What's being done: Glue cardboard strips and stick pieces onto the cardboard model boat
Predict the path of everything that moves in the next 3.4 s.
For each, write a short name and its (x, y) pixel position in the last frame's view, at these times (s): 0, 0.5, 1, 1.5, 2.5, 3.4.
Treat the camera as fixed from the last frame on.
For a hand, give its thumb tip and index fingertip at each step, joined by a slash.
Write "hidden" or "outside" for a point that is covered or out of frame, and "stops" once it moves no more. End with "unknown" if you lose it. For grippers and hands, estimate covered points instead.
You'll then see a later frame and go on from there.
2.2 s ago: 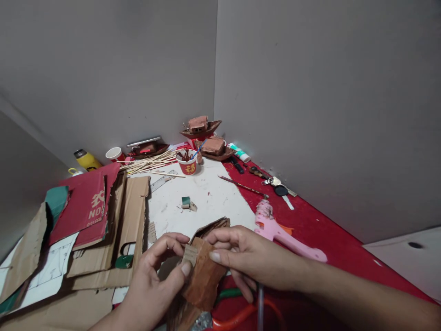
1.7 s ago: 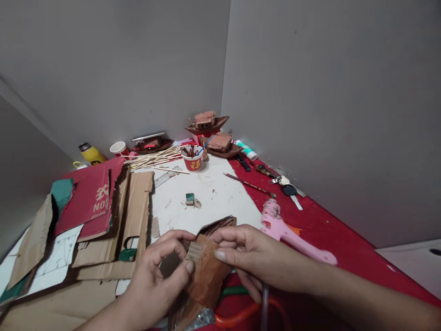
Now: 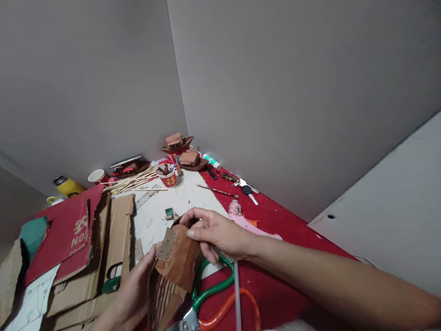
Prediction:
brown cardboard model boat: (176, 267) (166, 265) (164, 265) (166, 269) (170, 272) (166, 276)
small corrugated cardboard strip: (167, 244) (155, 241) (153, 243) (158, 249) (167, 252) (164, 252)
pink hot glue gun: (239, 218) (239, 218) (239, 225) (234, 237) (214, 281) (212, 262)
left hand: (160, 247)/(174, 243) (155, 251)/(174, 248) (152, 248)/(174, 247) (154, 250)/(173, 246) (159, 252)/(179, 258) (158, 252)/(171, 252)
right hand: (185, 232)/(185, 226) (246, 240)/(236, 222) (254, 235)/(247, 220) unknown

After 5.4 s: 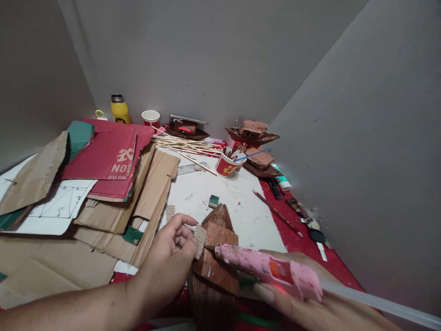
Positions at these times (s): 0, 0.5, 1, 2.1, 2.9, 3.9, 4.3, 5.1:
pink hot glue gun: (269, 269) (277, 257) (284, 246) (266, 240) (265, 238) (266, 239) (291, 261) (271, 259)
left hand: (199, 236)/(198, 226) (200, 240)/(200, 229) (200, 242)/(200, 230) (209, 241)/(204, 228) (207, 231)/(197, 243) (208, 242)/(195, 255) (203, 239)/(194, 252) (200, 236)/(194, 250)

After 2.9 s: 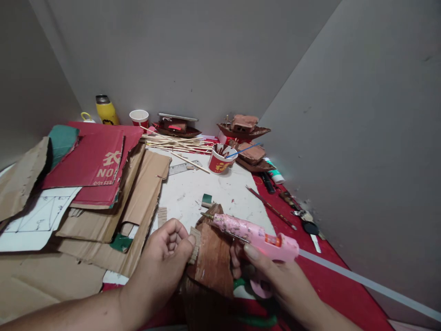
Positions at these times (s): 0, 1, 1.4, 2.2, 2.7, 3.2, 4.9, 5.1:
pink hot glue gun: (256, 238) (257, 239) (282, 261) (261, 262) hidden hidden (293, 234) (346, 229)
left hand: (197, 234)/(187, 248) (198, 246)/(185, 260) (193, 242)/(185, 257) (191, 240)/(186, 255) (192, 242)/(185, 257) (191, 242)/(186, 258) (182, 234)/(183, 238) (177, 230)/(179, 226)
right hand: (241, 242)/(235, 266) (241, 245)/(234, 267) (262, 277)/(238, 267) (243, 286)/(216, 251) unknown

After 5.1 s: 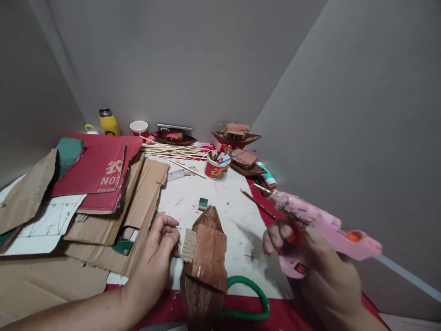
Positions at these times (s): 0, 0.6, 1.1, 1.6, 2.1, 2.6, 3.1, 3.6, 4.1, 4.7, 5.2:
brown cardboard model boat: (206, 262) (206, 262) (213, 260) (213, 245) (210, 250) stops
small corrugated cardboard strip: (189, 245) (189, 245) (189, 246) (198, 225) (199, 222) (199, 222) (199, 222) (199, 222) (199, 222) (199, 222) hidden
pink hot glue gun: (321, 226) (323, 229) (288, 226) (285, 219) (300, 208) (298, 212) (281, 215) hidden hidden (259, 230) (257, 229)
short wooden stick piece: (249, 256) (249, 256) (249, 256) (249, 256) (249, 256) (261, 292) outside (194, 216) (188, 209) (195, 203) (200, 208)
left hand: (176, 231)/(177, 228) (167, 308)/(156, 270) (207, 321)/(227, 297) (206, 281)/(226, 269) (274, 311)/(269, 301) (271, 270)/(263, 255) outside (199, 218)/(193, 219) (195, 203)/(192, 202) (199, 202)/(195, 206) (206, 209)/(198, 215)
right hand: (303, 227)/(282, 239) (304, 235)/(287, 242) (283, 238)/(265, 225) (280, 230)/(274, 232) (293, 218)/(284, 222) (290, 223)/(286, 228) (274, 222)/(264, 218) unknown

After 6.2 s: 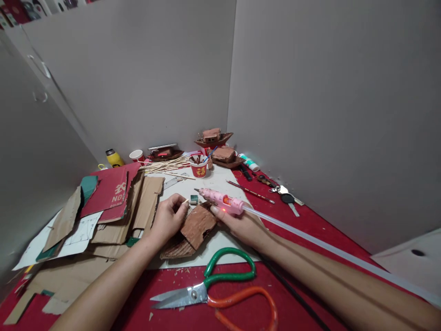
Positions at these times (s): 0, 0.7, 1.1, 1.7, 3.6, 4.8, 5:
pink hot glue gun: (222, 200) (222, 202) (221, 201) (222, 201) (247, 198) (237, 243) (240, 241)
short wooden stick piece: (187, 202) (187, 203) (186, 203) (187, 202) (184, 246) (208, 261) (203, 254)
left hand: (189, 203)/(188, 210) (190, 204)/(187, 211) (188, 204)/(186, 211) (189, 203)/(187, 210) (184, 251)/(186, 254) (207, 268)/(214, 271) (206, 256)/(206, 264)
right hand: (211, 207)/(203, 190) (209, 208)/(201, 191) (209, 207)/(201, 191) (210, 207)/(202, 191) (228, 207)/(213, 199) (224, 252)/(232, 256) (227, 249)/(229, 251)

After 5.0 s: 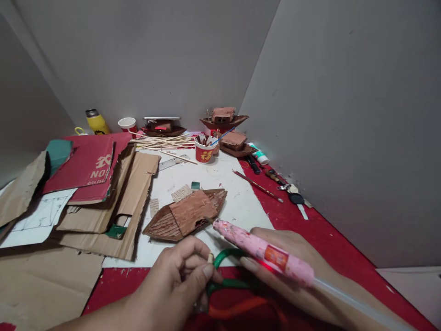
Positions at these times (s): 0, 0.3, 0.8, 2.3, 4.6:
pink hot glue gun: (264, 252) (285, 219) hidden (256, 217) (256, 217)
short wooden stick piece: (210, 260) (207, 266) (219, 276) (229, 282) hidden
left hand: (217, 266)/(212, 272) (210, 254)/(206, 259) (212, 264)/(211, 269) (229, 283)/(217, 302) unknown
right hand: (240, 255)/(236, 255) (256, 223)/(241, 200) unknown

